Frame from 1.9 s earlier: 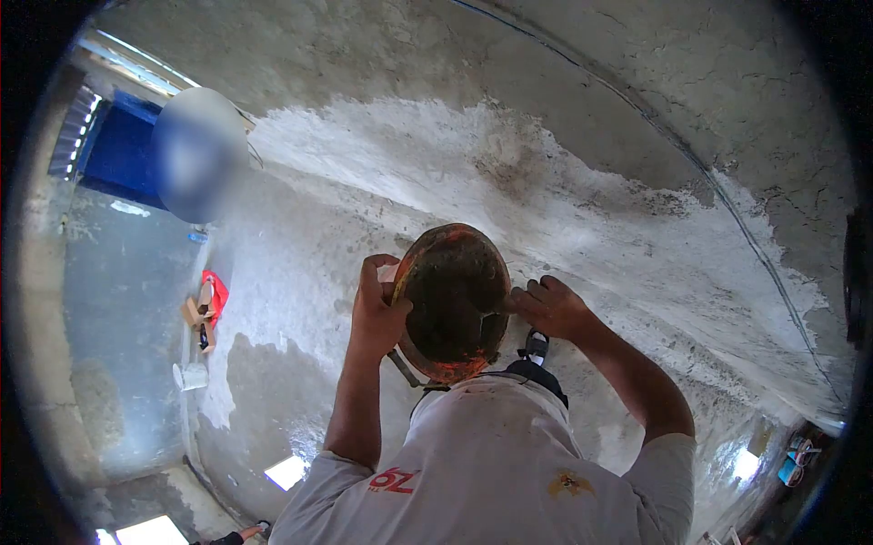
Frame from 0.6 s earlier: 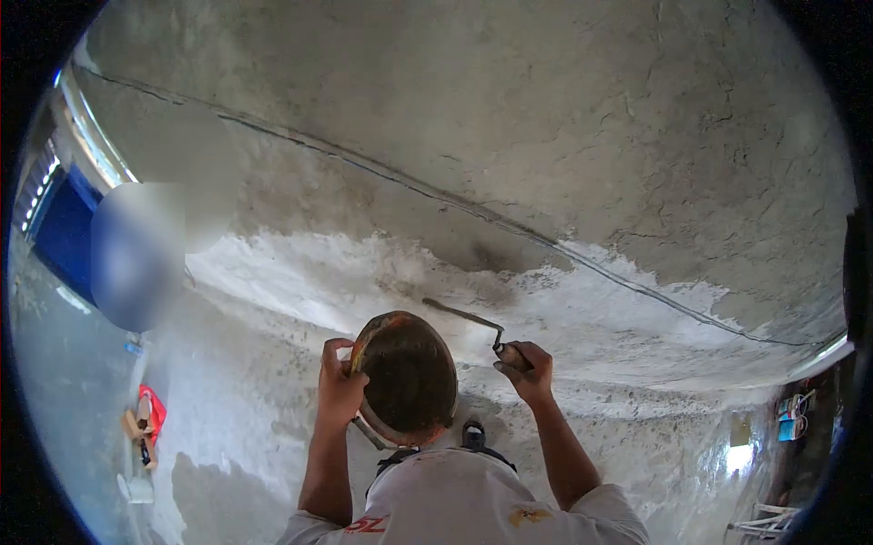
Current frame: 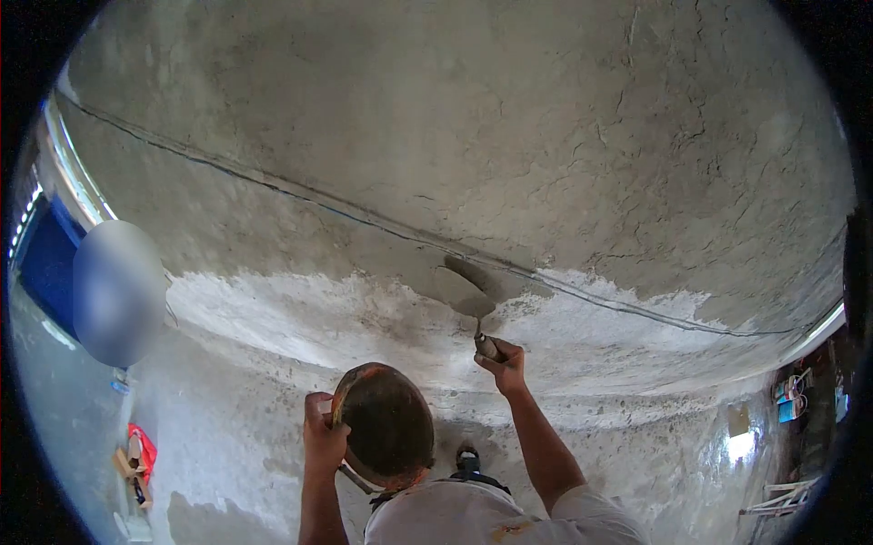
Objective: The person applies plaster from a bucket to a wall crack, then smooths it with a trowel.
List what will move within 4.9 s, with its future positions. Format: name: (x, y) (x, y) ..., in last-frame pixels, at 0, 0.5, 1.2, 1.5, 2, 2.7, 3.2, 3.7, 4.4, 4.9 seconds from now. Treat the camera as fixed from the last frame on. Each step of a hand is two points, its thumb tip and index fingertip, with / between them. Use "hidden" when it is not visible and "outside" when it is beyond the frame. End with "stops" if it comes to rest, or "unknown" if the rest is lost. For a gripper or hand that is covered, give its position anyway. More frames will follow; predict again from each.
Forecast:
metal trowel: (469, 302) (470, 291) (476, 288) (493, 301) (464, 298) (480, 292) (514, 315) (493, 315) (511, 306) (499, 361)
right hand: (476, 357)/(478, 347) (473, 348)/(478, 351) (476, 347)/(480, 351) (484, 353)/(486, 356) (470, 353)/(476, 354) (475, 342)/(480, 345) (496, 362)/(496, 365) (492, 367)/(495, 368) (502, 354)/(503, 359) (499, 404)/(500, 403)

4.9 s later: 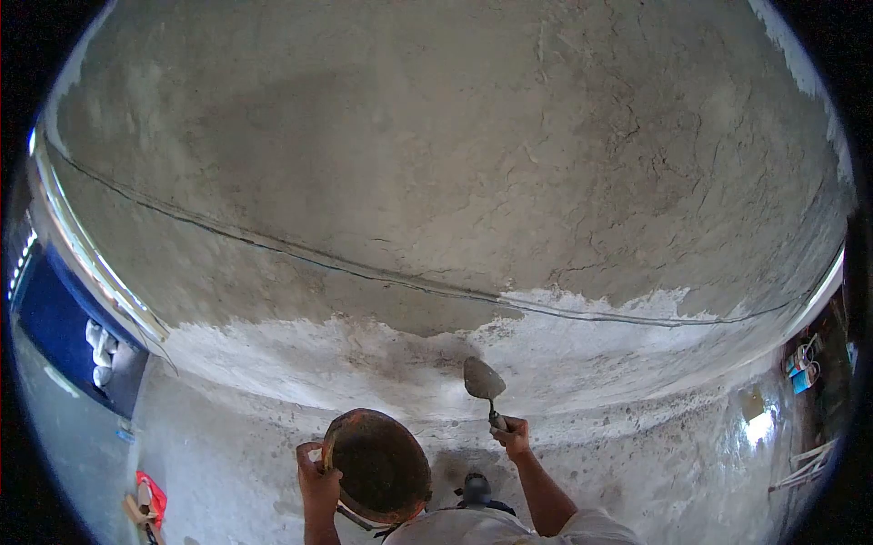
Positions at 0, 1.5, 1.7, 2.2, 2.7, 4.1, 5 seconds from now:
orange plaster bucket: (377, 466) (373, 473) (372, 471) (374, 459) (392, 446) (404, 443) (391, 454)
metal trowel: (486, 386) (453, 331) (450, 360) (424, 452) (462, 452) (477, 407) (475, 462)
left hand: (339, 477)/(318, 449) (333, 481)/(313, 457) (335, 480)/(316, 456) (337, 469)/(320, 442) (353, 455)/(331, 423) (360, 453)/(336, 422) (353, 458)/(339, 429)
right hand: (490, 427)/(492, 427) (456, 380)/(461, 384) (465, 404)/(469, 399) (468, 462)/(468, 446) (482, 466)/(484, 456) (536, 401)/(522, 382) (519, 433)/(521, 442)

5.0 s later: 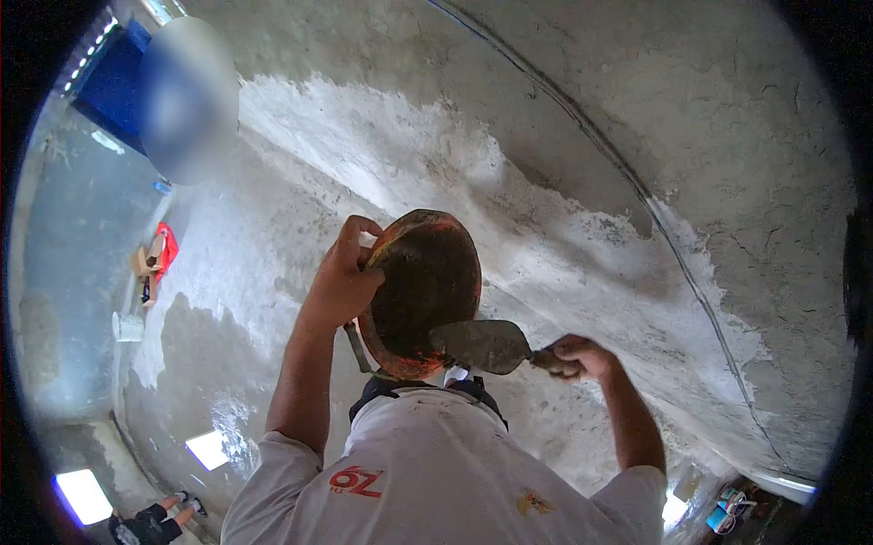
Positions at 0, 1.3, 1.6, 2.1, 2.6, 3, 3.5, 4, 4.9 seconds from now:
orange plaster bucket: (420, 294) (440, 312) (440, 319) (433, 317) (441, 314) (435, 315) (422, 300) (427, 302) (423, 295)
metal trowel: (492, 347) (601, 276) (602, 257) (662, 284) (737, 244) (728, 229) (733, 274) (715, 221) (717, 227)
left hand: (374, 277)/(376, 235) (387, 304)/(384, 267) (389, 310)/(385, 274) (386, 307)/(382, 274) (395, 303)/(394, 273) (393, 299)/(391, 271) (381, 285)/(379, 258) (384, 287)/(386, 256) (378, 279)/(380, 250)
right hand: (553, 349)/(547, 358) (583, 329)/(590, 319) (592, 313)/(598, 304) (667, 362)/(686, 340) (776, 335)/(788, 309) (777, 315)/(784, 281) (762, 356)/(773, 328) (763, 306)/(770, 276) (758, 308)/(768, 280)

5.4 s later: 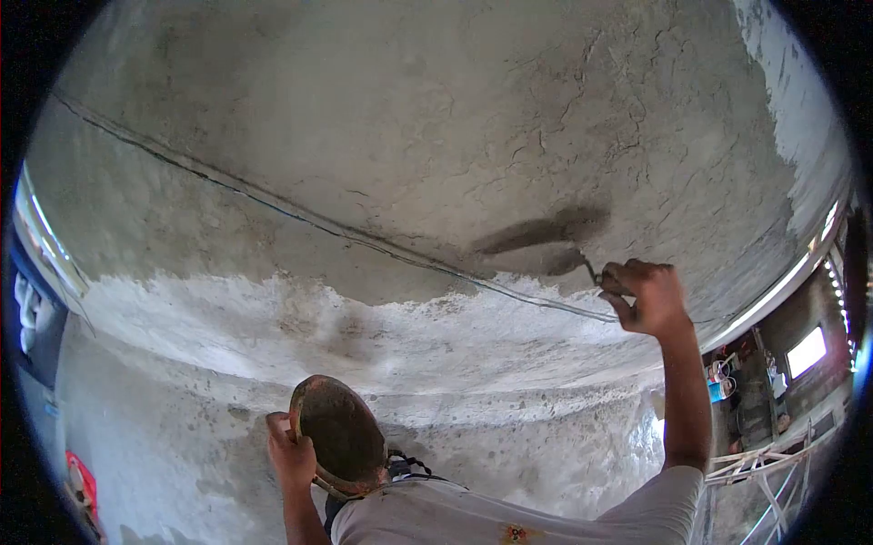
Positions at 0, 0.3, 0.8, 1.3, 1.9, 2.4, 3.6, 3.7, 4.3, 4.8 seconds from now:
orange plaster bucket: (338, 437) (339, 434) (344, 442) (364, 431) (411, 419) (420, 417) (399, 426) (393, 428) (378, 431) (370, 430)
metal trowel: (546, 259) (522, 260) (555, 246) (434, 427) (429, 422) (421, 421) (459, 333) (459, 335) (473, 318) (457, 309)
left hand: (299, 441)/(286, 419) (301, 441)/(288, 420) (301, 449)/(287, 427) (325, 433)/(312, 419) (371, 422)/(358, 397) (381, 424)/(366, 397) (360, 437)/(343, 410) (353, 441)/(337, 415) (336, 444)/(318, 419) (328, 441)/(312, 415)
right hand: (612, 293)/(611, 274) (583, 291)/(578, 266) (615, 301)/(618, 283) (478, 413)/(480, 403) (451, 398)/(446, 390) (464, 417)/(456, 408) (469, 366)/(471, 375) (472, 371)/(474, 379) (474, 352)/(467, 361) (460, 347)/(456, 359)

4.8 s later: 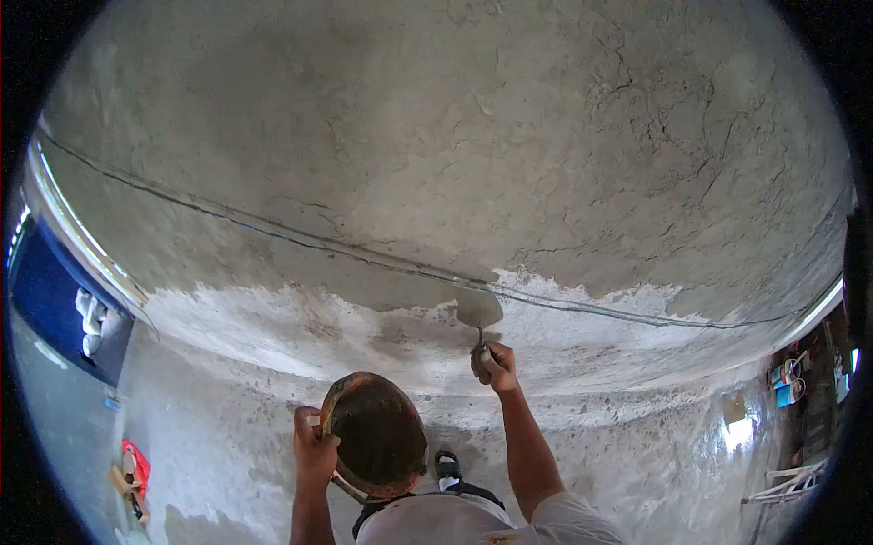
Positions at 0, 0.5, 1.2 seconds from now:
orange plaster bucket: (374, 435) (378, 437) (391, 454)
metal trowel: (479, 313) (503, 410) (470, 449)
left hand: (331, 441)/(316, 416) (334, 440)/(319, 415) (363, 459)/(360, 457)
right hand: (480, 355)/(478, 367) (504, 443)/(506, 450) (474, 492)/(483, 486)

